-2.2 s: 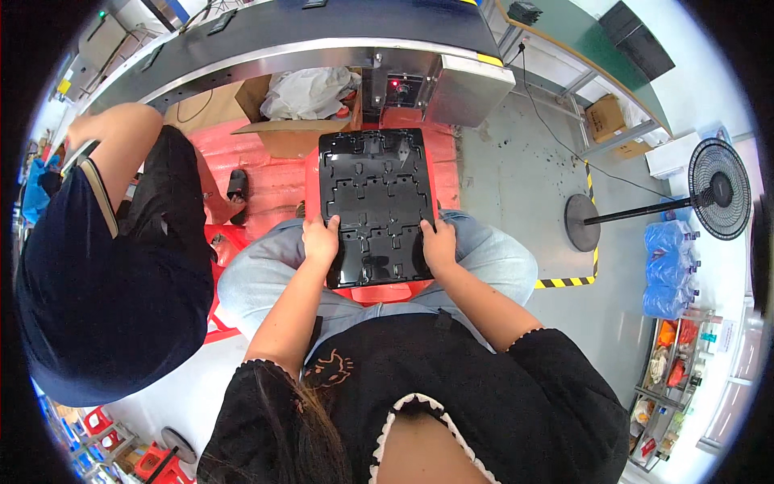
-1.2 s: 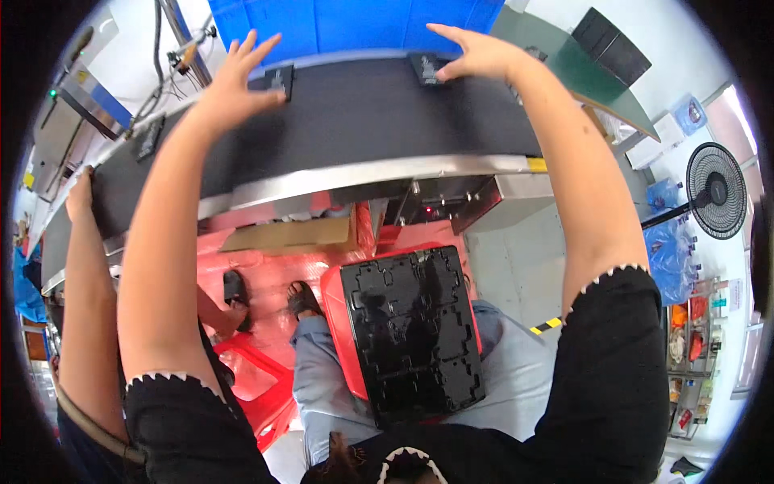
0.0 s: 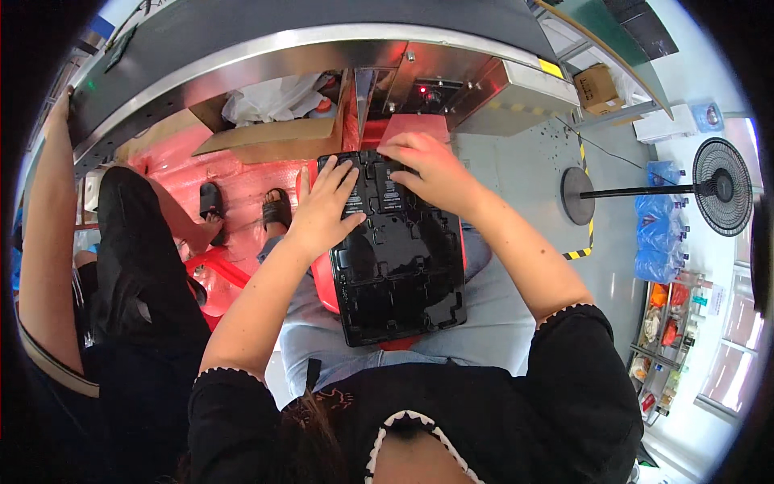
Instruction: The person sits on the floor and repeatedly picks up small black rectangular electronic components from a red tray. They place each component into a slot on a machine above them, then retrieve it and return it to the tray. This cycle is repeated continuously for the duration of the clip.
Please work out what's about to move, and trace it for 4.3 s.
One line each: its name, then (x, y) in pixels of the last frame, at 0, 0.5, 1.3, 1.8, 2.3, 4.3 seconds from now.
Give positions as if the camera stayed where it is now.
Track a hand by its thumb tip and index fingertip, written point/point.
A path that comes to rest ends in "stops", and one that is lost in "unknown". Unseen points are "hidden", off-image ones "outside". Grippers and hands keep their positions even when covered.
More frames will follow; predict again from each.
black phone battery: hidden (159, 22) (283, 92) (353, 144) (359, 265) (363, 254)
left hand: (359, 219)/(355, 169) (312, 156)/(311, 126) outside (353, 182)/(358, 93) (372, 300)/(371, 250) (355, 30)/outside
right hand: (394, 187)/(380, 155) (393, 9)/outside (445, 154)/(425, 141) (425, 197)/(417, 166) (430, 210)/(428, 180) (446, 239)/(434, 229)

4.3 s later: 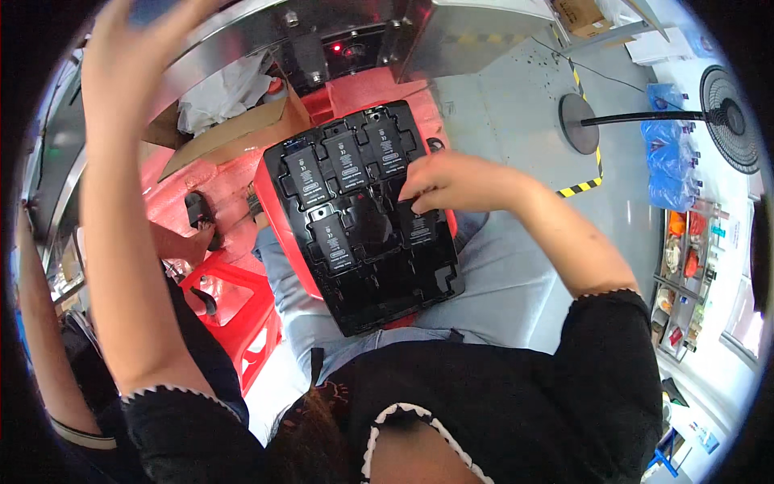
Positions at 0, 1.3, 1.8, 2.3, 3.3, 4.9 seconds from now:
black phone battery: hidden hidden hidden (408, 261) (395, 286) (395, 286)
left hand: (231, 18)/outside (387, 226)/(391, 179) unknown

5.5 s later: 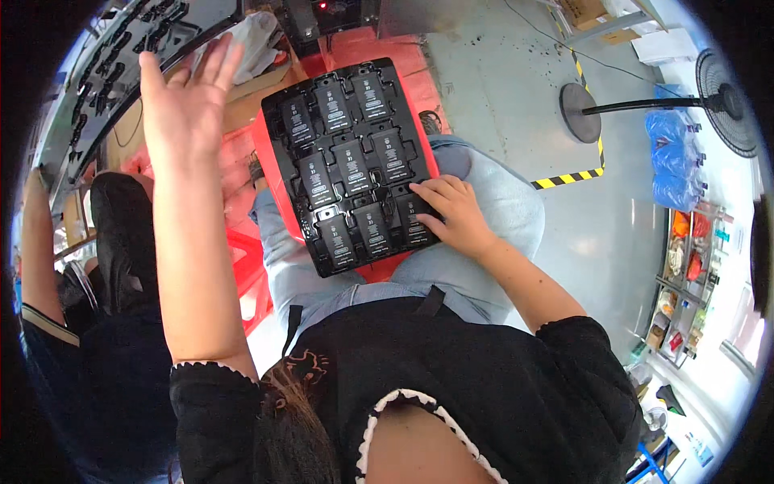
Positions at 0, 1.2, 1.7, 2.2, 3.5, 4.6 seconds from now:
black plastic tray: (127, 67) (216, 171) (337, 181) (354, 167) (338, 171) (338, 171)
black phone battery: hidden hidden hidden hidden outside (326, 112)
black phone battery: hidden hidden hidden hidden (105, 39) (263, 74)
left hand: (152, 54)/(195, 48) (124, 283)/(136, 249) (282, 250)/(275, 229) (315, 228)/(294, 199) unknown
right hand: (419, 225)/(413, 187) (413, 218)/(399, 189) (395, 178)/(397, 155) (414, 175)/(426, 158) unknown

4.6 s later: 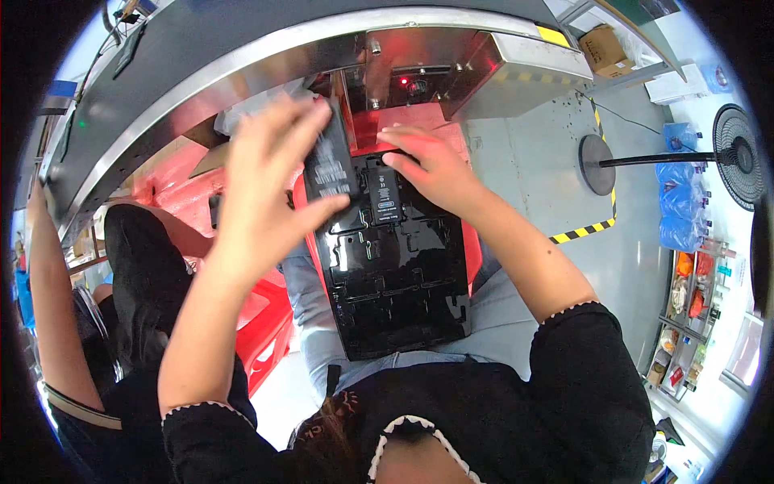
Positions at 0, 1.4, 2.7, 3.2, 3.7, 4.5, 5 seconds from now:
black phone battery: (327, 155) (342, 201) stops
black phone battery: hidden (145, 39) (349, 272) (353, 266) stops
black phone battery: hidden hidden hidden hidden hidden outside (443, 255)
black phone battery: hidden hidden hidden hidden hidden outside (338, 104)
left hand: (325, 197)/(323, 104) (145, 46)/(143, 7) (357, 305)/(352, 250) (348, 289)/(358, 245) (365, 285)/(369, 244) outside unknown
right hand: (387, 160)/(382, 138) outside (422, 198)/(424, 162) (419, 185)/(412, 151) (435, 168)/(440, 129) outside (443, 245)/(433, 230)

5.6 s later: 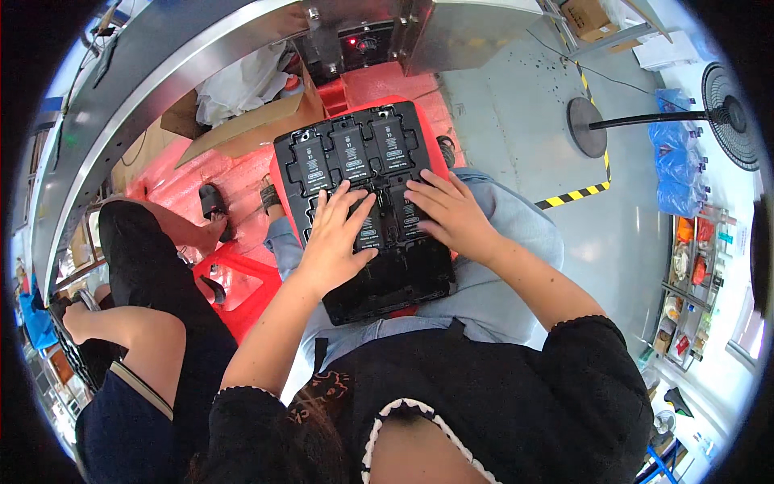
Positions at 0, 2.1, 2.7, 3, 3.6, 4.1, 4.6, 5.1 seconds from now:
black plastic tray: hidden (83, 157) (83, 157) (83, 157) (83, 157) (83, 157) (83, 157) (191, 91)
black phone battery: hidden (379, 140) (345, 293) hidden hidden hidden hidden hidden
black phone battery: hidden hidden hidden hidden hidden (434, 263) (424, 271) (422, 273)
left hand: (370, 254)/(375, 197) (351, 160)/(341, 66) (366, 312)/(361, 269) (378, 309)/(381, 280) (379, 312)/(395, 287) (390, 292)/(390, 254) (396, 291)/(401, 256) (358, 295)/(355, 259)
right hand: (424, 230)/(406, 195) (392, 271)/(380, 251) (388, 263)/(386, 257) (412, 91)/(426, 70) unknown

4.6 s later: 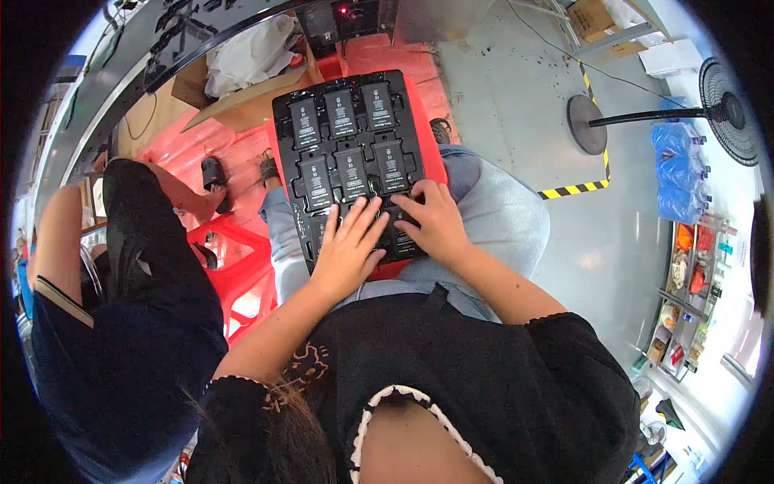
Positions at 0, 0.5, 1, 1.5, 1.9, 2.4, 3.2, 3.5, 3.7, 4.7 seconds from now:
black plastic tray: (206, 24) (295, 1) (440, 9) (426, 46) (340, 170) (358, 174) (353, 168) stops
black phone battery: hidden hidden hidden hidden hidden outside (365, 71) (346, 107) (346, 108) (345, 117)
black phone battery: hidden hidden hidden hidden hidden hidden outside outside outside (287, 116)
left hand: (378, 253)/(384, 215) (341, 255)/(339, 216) (339, 258)/(335, 211) (382, 252)/(386, 216) (280, 180)/(277, 169) (302, 186)/(282, 166) outside outside outside (292, 161)/(277, 105)
right hand: (402, 220)/(400, 193) (497, 3)/outside (499, 69)/(485, 30) (437, 207)/(446, 187) (323, 301)/(309, 262) outside (368, 76)/(365, 67) (337, 105)/(339, 94) (337, 119)/(357, 74) unknown

